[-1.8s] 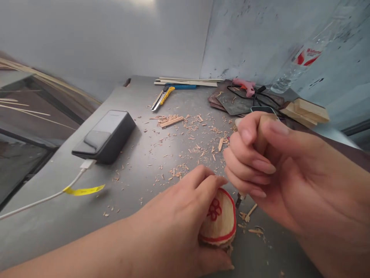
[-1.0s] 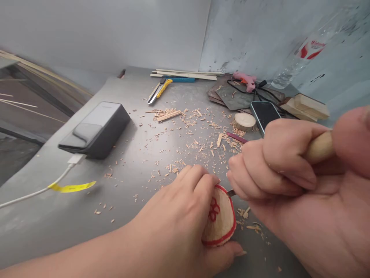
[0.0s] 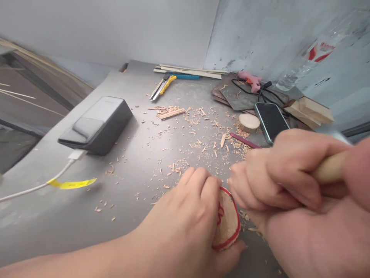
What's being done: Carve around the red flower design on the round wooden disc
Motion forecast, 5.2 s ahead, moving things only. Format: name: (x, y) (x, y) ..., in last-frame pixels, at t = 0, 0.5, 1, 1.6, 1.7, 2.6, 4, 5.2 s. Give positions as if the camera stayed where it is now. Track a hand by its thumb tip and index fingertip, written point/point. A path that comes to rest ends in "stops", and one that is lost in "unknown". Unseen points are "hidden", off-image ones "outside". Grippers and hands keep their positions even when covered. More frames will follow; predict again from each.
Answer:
wooden-handled carving chisel: hidden (249, 154) (226, 156) (242, 154) (245, 155) (243, 153) (267, 166) (274, 169)
left hand: (238, 236)/(220, 210) (236, 233)/(219, 219) (229, 227)/(221, 213) (223, 229)/(219, 217) (224, 228)/(219, 216) (229, 232)/(221, 214) (230, 228)/(224, 224) (225, 226)/(222, 219)

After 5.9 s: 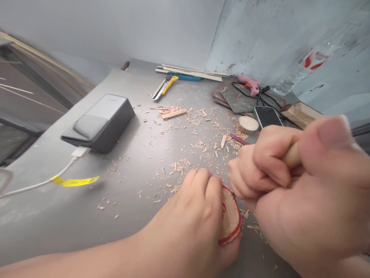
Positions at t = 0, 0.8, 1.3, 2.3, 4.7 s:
round wooden disc with red flower design: (228, 215) (227, 217) (222, 210) (219, 227) (224, 223)
wooden-handled carving chisel: (271, 170) (227, 163) (245, 168) (263, 171) (256, 162)
left hand: (229, 221)/(222, 214) (223, 222)/(219, 217) (235, 233)/(219, 207) (237, 261)/(221, 210) (231, 241)/(215, 216)

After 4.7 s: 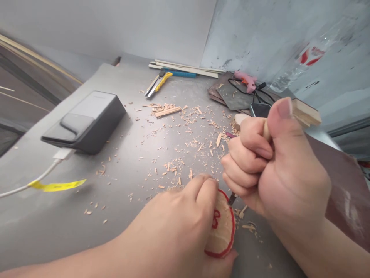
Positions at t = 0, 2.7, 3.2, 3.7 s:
wooden-handled carving chisel: (251, 162) hidden hidden (264, 242)
left hand: (226, 243)/(210, 217) (218, 254)/(220, 209) (220, 254)/(221, 211) (224, 250)/(218, 211)

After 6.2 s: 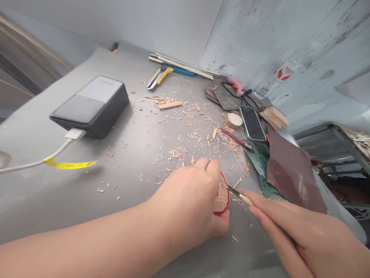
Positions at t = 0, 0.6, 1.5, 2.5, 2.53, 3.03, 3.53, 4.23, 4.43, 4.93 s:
wooden-handled carving chisel: hidden (249, 204) (252, 210) (248, 211) (248, 211) (254, 210) (252, 209) (248, 211) (246, 206) (261, 217)

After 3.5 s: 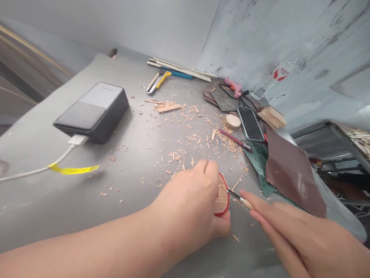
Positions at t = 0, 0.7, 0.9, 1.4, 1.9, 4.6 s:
wooden-handled carving chisel: (251, 208) (247, 210) (246, 206) (260, 215) (256, 214) (253, 218)
right hand: (263, 219)/(237, 200) (252, 216)/(231, 197) (251, 213)/(231, 194) (263, 228)/(237, 205) (264, 224)/(235, 210) (261, 227)/(234, 208)

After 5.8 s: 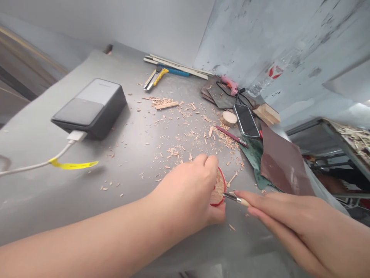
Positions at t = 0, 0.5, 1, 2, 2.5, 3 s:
wooden-handled carving chisel: (249, 205) (250, 203) (250, 210) (249, 189) (248, 186) hidden
right hand: (256, 213)/(226, 199) (250, 206)/(225, 197) (252, 221)/(238, 218) (255, 193)/(232, 184) (252, 191)/(229, 183) unknown

